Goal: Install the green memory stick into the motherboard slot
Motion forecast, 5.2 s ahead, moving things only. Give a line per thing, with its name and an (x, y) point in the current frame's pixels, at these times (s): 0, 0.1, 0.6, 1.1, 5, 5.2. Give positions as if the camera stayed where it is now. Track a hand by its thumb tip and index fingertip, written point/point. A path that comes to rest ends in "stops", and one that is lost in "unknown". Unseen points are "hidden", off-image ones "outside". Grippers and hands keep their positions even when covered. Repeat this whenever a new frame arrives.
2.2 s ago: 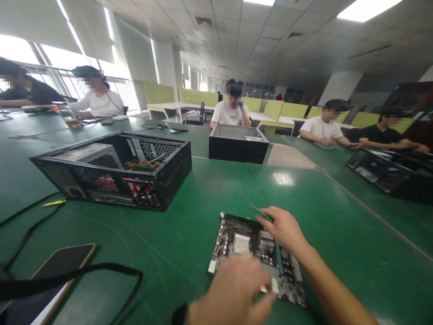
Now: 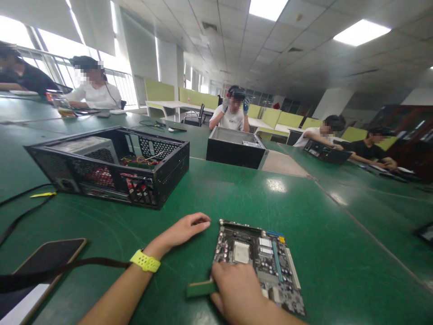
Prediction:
computer motherboard: (257, 265) (277, 246) (329, 207) (329, 208) (319, 217) (282, 238)
green memory stick: (202, 289) (237, 256) hidden hidden (304, 221) (265, 244)
left hand: (210, 224)/(211, 223) (210, 224)/(211, 223) (192, 194)/(184, 178) (163, 170)/(158, 168) unknown
right hand: (217, 290)/(219, 277) (251, 258)/(248, 252) (321, 215)/(316, 213) (309, 219)/(307, 219) (301, 223)/(303, 224) (262, 241)/(262, 257)

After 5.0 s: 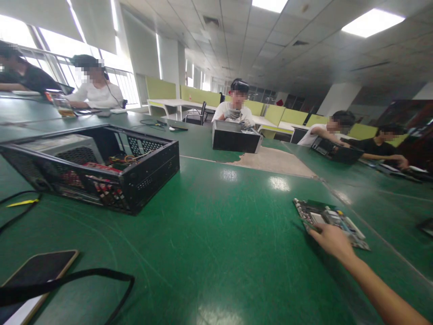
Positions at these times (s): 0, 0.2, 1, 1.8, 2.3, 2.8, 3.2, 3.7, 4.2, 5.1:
computer motherboard: (330, 223) (292, 252) (250, 286) (249, 290) (248, 291) (248, 290) (248, 290) (248, 291) (248, 291) (296, 215)
green memory stick: (313, 227) (273, 256) (260, 232) (252, 236) (247, 237) (248, 237) (247, 238) (249, 236) (252, 234) (261, 214)
green memory stick: hidden (275, 221) (232, 236) (231, 243) (232, 243) (232, 242) (232, 242) (232, 241) (233, 240) (279, 200)
right hand: (310, 230)/(312, 230) (269, 254)/(269, 270) (257, 235)/(255, 239) (249, 239)/(246, 242) (249, 242)/(243, 242) (253, 243)/(244, 240) (254, 244)/(244, 240) (250, 240)/(245, 237) (253, 237)/(248, 233) (280, 232)/(281, 230)

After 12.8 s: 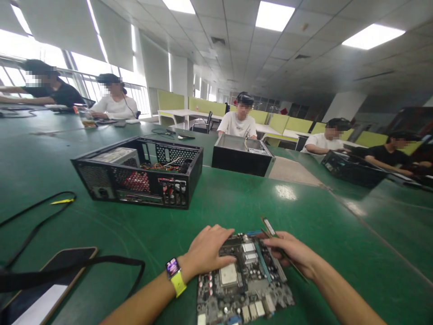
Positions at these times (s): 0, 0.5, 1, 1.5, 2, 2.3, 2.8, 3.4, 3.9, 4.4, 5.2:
computer motherboard: (244, 278) (245, 293) stops
green memory stick: (273, 232) (241, 230) (249, 236) (255, 233) (254, 242) (252, 238) (254, 239) (255, 240) (255, 242) (255, 241) (251, 241)
left hand: (238, 263)/(237, 235) (235, 241)/(232, 243) (213, 242)/(211, 242) (217, 249)/(217, 240) (212, 243)/(210, 244) (209, 244)/(207, 244) (210, 244)/(209, 244) (211, 243)/(210, 246) (210, 245)/(209, 249) stops
right hand: (262, 238)/(262, 243) (243, 256)/(245, 249) (245, 245)/(243, 244) (246, 242)/(247, 236) (252, 249)/(249, 244) (251, 242)/(247, 244) (256, 242)/(251, 242) (256, 244)/(255, 247) stops

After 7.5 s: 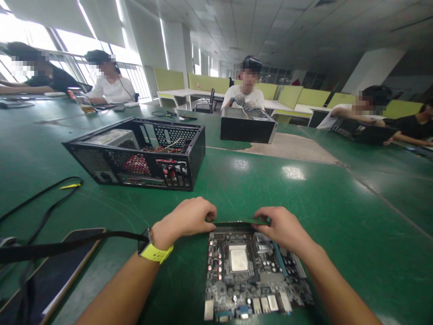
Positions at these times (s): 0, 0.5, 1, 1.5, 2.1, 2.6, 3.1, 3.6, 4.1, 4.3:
computer motherboard: (255, 271) (255, 271) (255, 271) (255, 271) (255, 271) (255, 271) (255, 271) (255, 271) (258, 263) (286, 216)
green memory stick: (260, 218) (261, 220) (261, 221) (260, 218) (257, 217) (259, 219) (261, 220) (263, 217) (256, 231) (253, 237)
left hand: (211, 226)/(211, 224) (209, 223)/(209, 226) (208, 224)/(209, 227) (205, 221)/(207, 226) (211, 221)/(210, 225) (210, 222)/(209, 224) (209, 224)/(208, 226) (206, 226)/(211, 222) (208, 202)/(202, 208) (206, 206)/(202, 213)
right hand: (257, 224)/(255, 220) (261, 223)/(256, 223) (261, 224)/(256, 225) (263, 221)/(260, 224) (262, 220)/(261, 223) (263, 221)/(261, 224) (262, 224)/(260, 223) (263, 222)/(261, 216) outside/(204, 305) (268, 240)/(267, 238)

